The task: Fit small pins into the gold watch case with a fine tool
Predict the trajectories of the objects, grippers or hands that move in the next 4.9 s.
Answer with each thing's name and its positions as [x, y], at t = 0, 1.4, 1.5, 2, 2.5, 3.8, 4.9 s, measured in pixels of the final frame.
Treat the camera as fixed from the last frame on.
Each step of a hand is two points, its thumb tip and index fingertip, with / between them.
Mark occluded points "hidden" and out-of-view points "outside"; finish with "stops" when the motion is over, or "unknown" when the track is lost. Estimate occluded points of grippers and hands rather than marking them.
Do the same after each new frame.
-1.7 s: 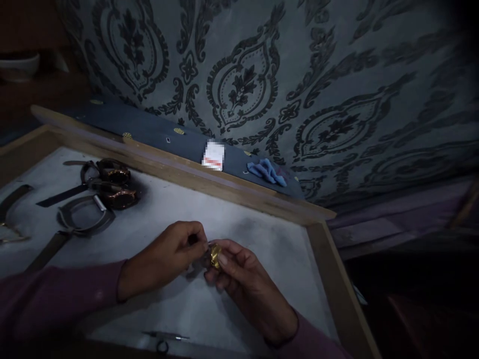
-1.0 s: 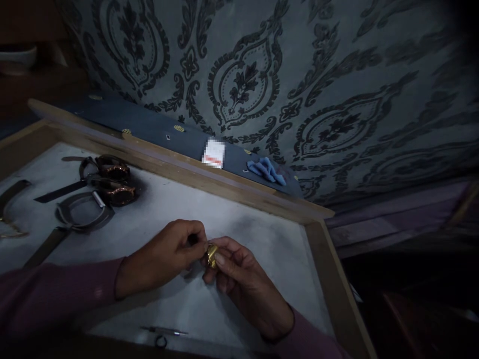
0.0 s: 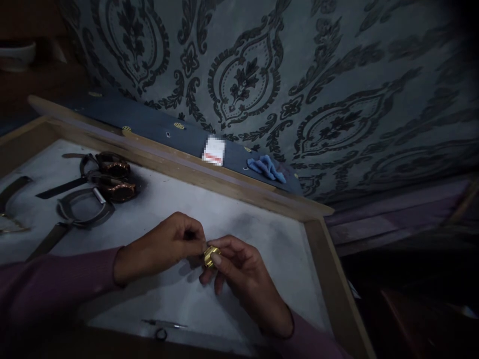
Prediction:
right hand: [210, 254]/[206, 250] [216, 248]/[213, 247] stops

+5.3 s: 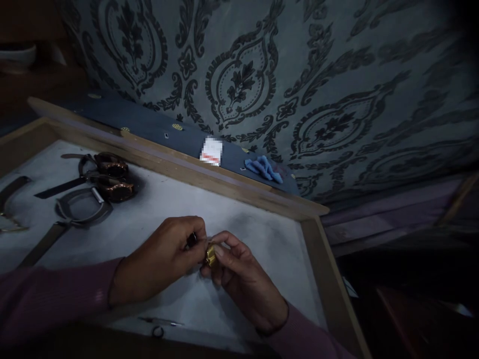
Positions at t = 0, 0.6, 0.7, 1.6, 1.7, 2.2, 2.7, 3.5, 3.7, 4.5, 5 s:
gold watch case: [210, 255] [209, 253] [210, 253] [206, 256] [207, 256] [210, 260] [210, 263] [212, 266] [213, 265] [212, 269] [213, 270]
left hand: [207, 245]/[203, 256] [209, 244]/[202, 256] [210, 244]/[201, 259] [203, 246]/[192, 261] [204, 246]/[194, 261] [206, 247]/[204, 264] [208, 248]/[202, 263] [206, 249]/[203, 258] [206, 246]/[205, 252] [207, 253]/[198, 261] [203, 256]/[196, 265]
right hand: [214, 245]/[212, 245] [213, 249]/[214, 250] [211, 249]/[213, 251] [207, 251]/[210, 252] [206, 251]/[209, 252] [210, 249]/[211, 252] [210, 251]/[211, 258] [209, 251]/[209, 261] [210, 249]/[211, 258] [209, 251]/[209, 262] [207, 252]/[208, 263]

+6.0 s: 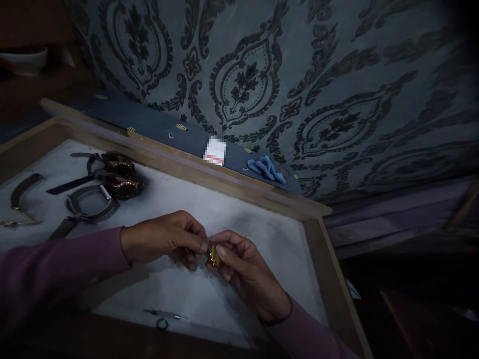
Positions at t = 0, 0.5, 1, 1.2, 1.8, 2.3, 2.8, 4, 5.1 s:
gold watch case: [213, 256] [213, 257] [212, 259] [212, 260] [213, 260] [211, 261] [212, 263] [207, 263] [203, 263]
left hand: [217, 250]/[205, 253] [215, 252]/[205, 254] [211, 255]/[203, 257] [210, 257]/[204, 258] [213, 256]/[205, 257] [211, 258]/[204, 258] [213, 260]/[201, 259] [210, 260]/[202, 261] [149, 290]/[139, 303]
right hand: [216, 247]/[211, 242] [215, 249]/[209, 243] [213, 251]/[209, 246] [213, 251]/[209, 246] [216, 251]/[210, 244] [214, 254]/[210, 247] [211, 256]/[209, 251] [200, 276]/[203, 258] [200, 264]/[199, 254]

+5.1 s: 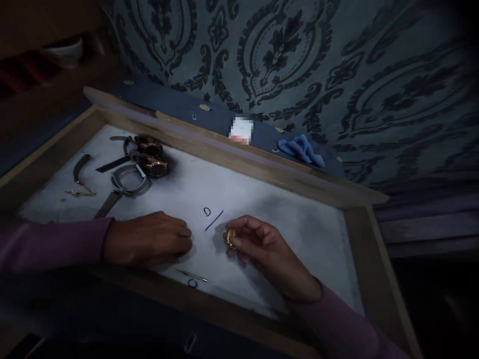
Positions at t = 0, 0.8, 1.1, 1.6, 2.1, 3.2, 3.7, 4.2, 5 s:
gold watch case: [231, 238] [234, 239] [246, 229] [243, 227] [241, 230] [240, 234] [241, 232] [244, 223] [239, 229]
left hand: [181, 256]/[174, 265] [201, 238]/[198, 244] [247, 220]/[241, 216] [241, 226]/[236, 222] [237, 227]/[231, 221] [241, 233]/[235, 218] [248, 236]/[238, 240] [240, 228]/[232, 232] [237, 227]/[231, 231]
right hand: [228, 239]/[226, 230] [235, 238]/[231, 228] [249, 228]/[243, 218] [246, 227]/[244, 216] [244, 227]/[241, 218] [237, 227]/[240, 232] [239, 223]/[243, 231] [248, 216]/[241, 210] [242, 221]/[237, 220]

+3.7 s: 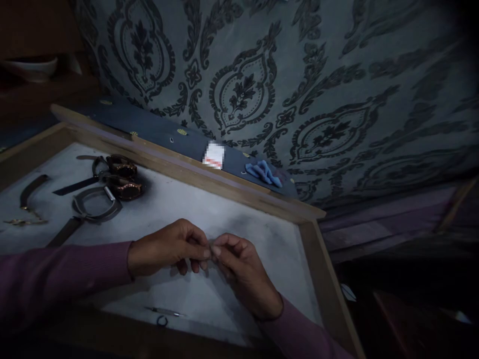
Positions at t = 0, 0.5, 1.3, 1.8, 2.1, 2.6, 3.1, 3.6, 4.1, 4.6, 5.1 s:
left hand: [218, 258]/[210, 262] [211, 250]/[204, 255] [208, 249]/[203, 254] [208, 250]/[202, 254] [207, 250]/[201, 256] [208, 250]/[202, 254] [211, 250]/[200, 255] [212, 251]/[201, 255] [213, 250]/[201, 255] [213, 252]/[201, 256] [211, 258]/[199, 265]
right hand: [210, 245]/[214, 252] [218, 237]/[212, 231] [212, 243]/[208, 241] [212, 242]/[208, 241] [211, 244]/[208, 243] [211, 243]/[209, 242] [210, 244]/[208, 242] [210, 244]/[209, 243] [210, 244]/[208, 243] [208, 247]/[207, 246] [206, 255]/[206, 254]

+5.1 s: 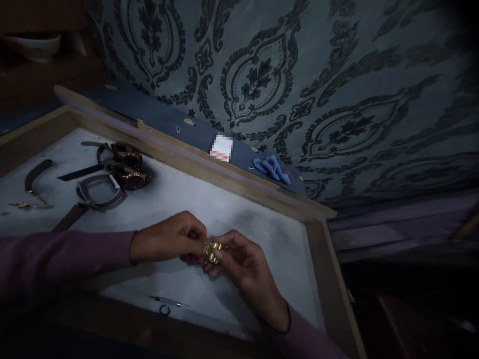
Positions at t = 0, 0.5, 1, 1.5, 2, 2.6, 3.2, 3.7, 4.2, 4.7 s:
gold watch case: [213, 251] [214, 249] [214, 248] [215, 247] [216, 249] [221, 245] [223, 244] [222, 238] [222, 242] [227, 256]
left hand: [216, 253]/[204, 259] [218, 247]/[204, 253] [219, 245]/[206, 248] [215, 240]/[208, 246] [215, 233]/[210, 243] [221, 237]/[214, 248] [220, 234]/[211, 240] [222, 233]/[214, 241] [219, 228]/[211, 232] [223, 235]/[218, 241]
right hand: [212, 249]/[211, 248] [213, 244]/[213, 243] [213, 243]/[214, 242] [215, 246]/[205, 233] [217, 243]/[209, 228] [223, 236]/[214, 231] [218, 243]/[210, 229] [224, 236]/[216, 230] [222, 239]/[213, 229] [220, 239]/[217, 247]

